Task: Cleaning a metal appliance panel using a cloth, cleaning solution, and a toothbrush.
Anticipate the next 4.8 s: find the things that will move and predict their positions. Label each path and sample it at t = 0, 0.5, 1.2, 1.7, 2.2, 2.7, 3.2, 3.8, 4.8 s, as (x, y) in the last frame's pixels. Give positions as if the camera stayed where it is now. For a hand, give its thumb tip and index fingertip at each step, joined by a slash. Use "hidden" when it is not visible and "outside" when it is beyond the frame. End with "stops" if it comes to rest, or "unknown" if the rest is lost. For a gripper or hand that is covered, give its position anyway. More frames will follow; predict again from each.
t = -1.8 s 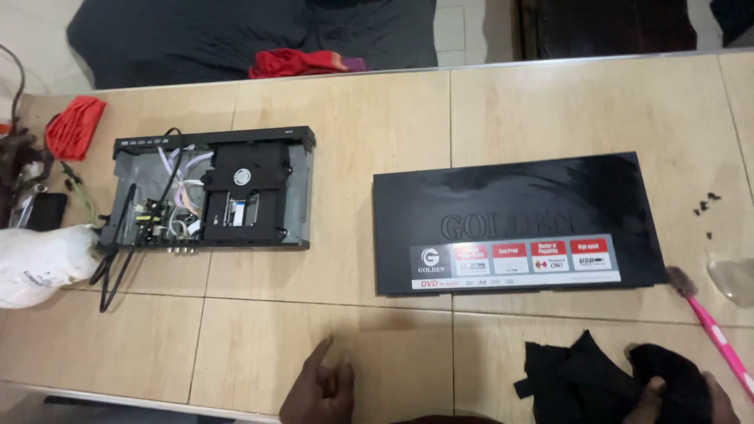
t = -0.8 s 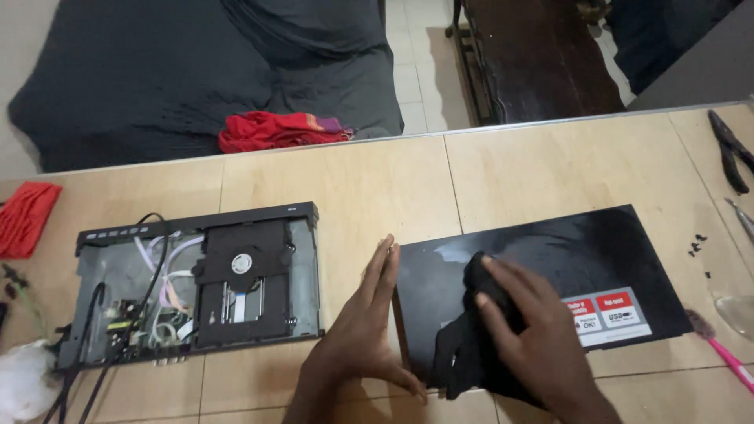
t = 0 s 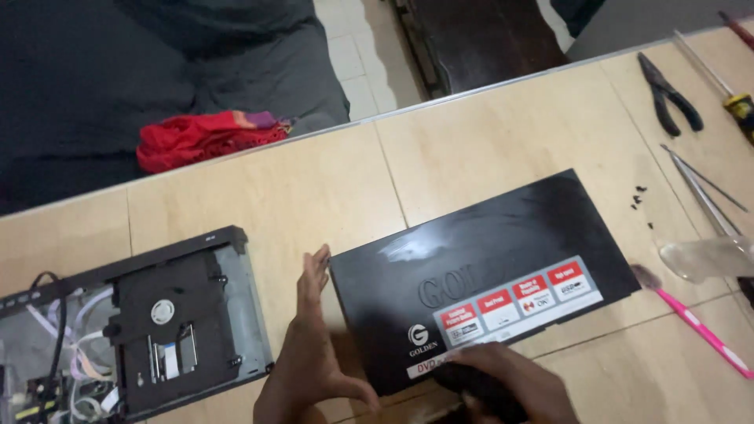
black metal DVD player cover: (481, 283) (490, 287) (483, 278) (516, 313) (478, 279) (509, 292) (500, 301) stops
black cloth: (477, 395) outside (676, 419) (664, 386) (656, 387) (648, 417) outside stops
small clear bottle with white cap: (707, 258) (707, 258) (707, 258) (707, 258) (707, 258) (707, 258) (707, 258) (614, 277) (519, 289)
left hand: (374, 408)/(305, 256) (357, 284)/(330, 237) (342, 290)/(344, 291) outside/(338, 401) (385, 418)/(389, 403) (384, 418)/(397, 406) (381, 385)/(337, 359) (391, 387)/(356, 358) (350, 411)/(347, 372)
right hand: (470, 398)/(446, 364) (569, 374)/(558, 368) (644, 301)/(631, 310) (663, 244)/(590, 243) (641, 285)/(620, 301) (657, 322)/(652, 319) (714, 283)/outside (620, 314)/(633, 290) (551, 312)/(532, 287)

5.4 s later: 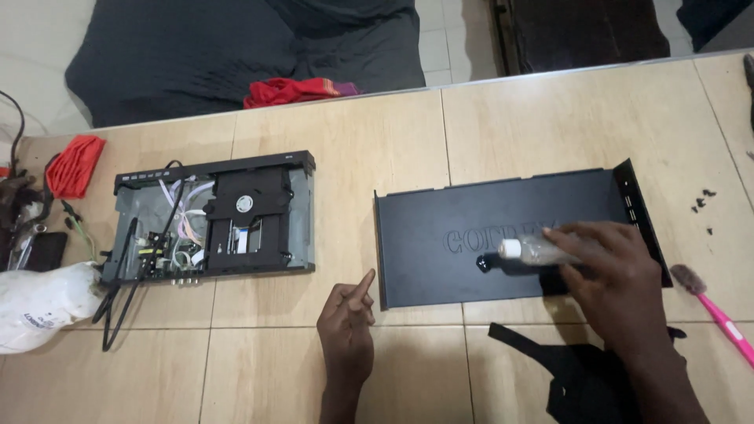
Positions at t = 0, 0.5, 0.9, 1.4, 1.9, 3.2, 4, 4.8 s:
small clear bottle with white cap: (540, 249) (491, 223) (486, 203) (605, 203) (662, 214) (474, 261) (460, 203) (575, 224)
left hand: (354, 298)/(372, 272) (360, 291)/(375, 273) (359, 290)/(377, 274) (363, 291)/(382, 308) (360, 290)/(380, 288) (379, 292)/(379, 273) stops
right hand: (561, 265)/(550, 229) (512, 231)/(493, 207) (505, 213)/(488, 191) (627, 217)/(620, 187) (683, 236)/(687, 200) (497, 275)/(476, 247) (477, 216)/(461, 190) (596, 242)/(589, 209)

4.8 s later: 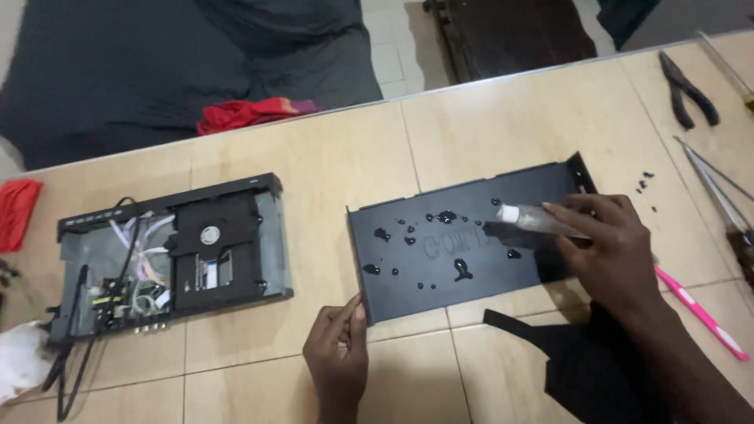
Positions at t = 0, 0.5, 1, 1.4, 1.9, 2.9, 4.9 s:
black cloth: (601, 371) (601, 371) (601, 371) (601, 371) (601, 371) (601, 371) outside
small clear bottle with white cap: (537, 219) (539, 238) (579, 194) (599, 190) (612, 244) (538, 277) (697, 228)
left hand: (358, 311)/(360, 294) (358, 309)/(358, 292) (362, 311)/(357, 294) (356, 310)/(351, 289) (354, 312)/(346, 289) (353, 308)/(321, 279) (318, 322)/(301, 289)
right hand: (557, 233)/(547, 204) (561, 256)/(557, 218) (601, 205)/(603, 180) (624, 203)/(623, 177) (649, 256)/(644, 228) (569, 291)/(569, 255) outside

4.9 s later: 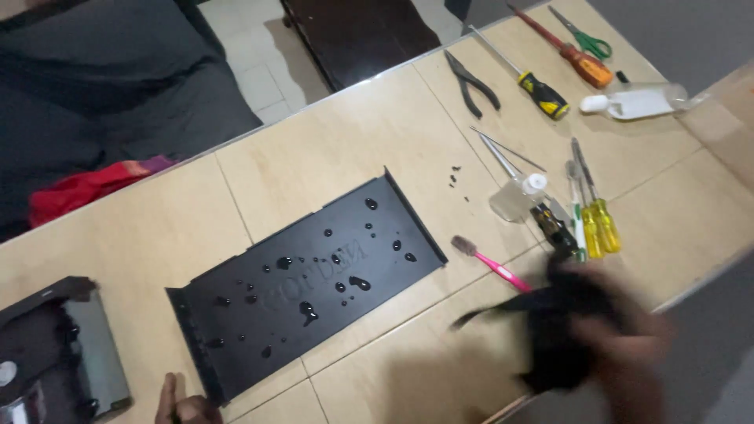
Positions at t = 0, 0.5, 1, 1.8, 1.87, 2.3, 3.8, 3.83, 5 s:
pink toothbrush: (497, 270) (497, 270) (382, 313) (245, 365) (235, 355) (254, 392) (314, 306) (315, 308) (311, 372)
left hand: (186, 410)/(160, 379) (217, 393)/(185, 365) (172, 399)/(156, 346) (164, 366)/(158, 327) (168, 365)/(159, 329) (162, 368)/(156, 326) (169, 364)/(157, 329) stops

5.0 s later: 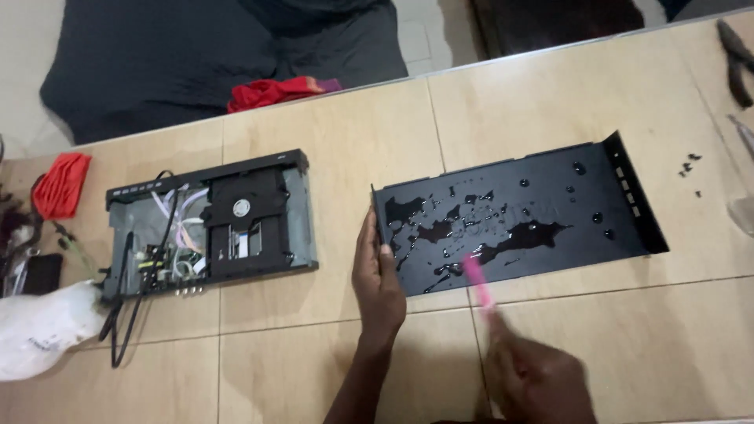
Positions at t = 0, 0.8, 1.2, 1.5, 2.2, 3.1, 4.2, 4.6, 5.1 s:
pink toothbrush: (485, 302) (432, 310) (532, 268) (565, 265) (467, 241) (511, 176) (463, 179) (421, 204) (393, 234)
right hand: (498, 348)/(496, 308) (470, 345)/(487, 367) (524, 302)/(526, 338) (558, 305)/(558, 279) (473, 290)/(465, 252) (523, 179)/(530, 164) (469, 178)/(476, 173) (441, 220)/(428, 201) (389, 281)/(395, 237)

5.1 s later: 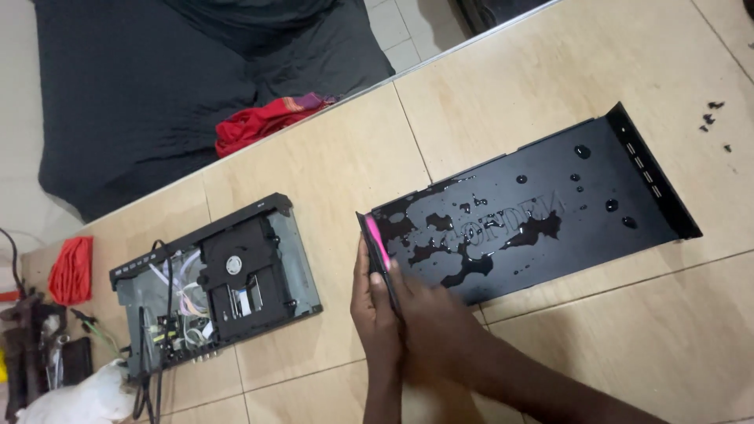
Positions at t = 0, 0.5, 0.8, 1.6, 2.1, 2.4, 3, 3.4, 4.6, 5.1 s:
pink toothbrush: (386, 260) (395, 281) (396, 286) (401, 316) (404, 312) (402, 315) (470, 308) (475, 314) (411, 331) (413, 336)
left hand: (374, 274)/(362, 242) (374, 275)/(361, 242) (374, 277)/(361, 243) (375, 278)/(363, 245) (377, 280)/(363, 247) (378, 279)/(364, 245) (364, 317)/(350, 283) (389, 328)/(368, 292) (391, 325)/(377, 290) (392, 324)/(376, 288)
right hand: (392, 311)/(389, 263) (409, 332)/(396, 279) (415, 335)/(400, 280) (420, 378)/(404, 314) (426, 364)/(408, 312) (416, 355)/(400, 313) (480, 356)/(469, 297) (497, 377)/(482, 324) (427, 384)/(411, 339) (430, 389)/(416, 361)

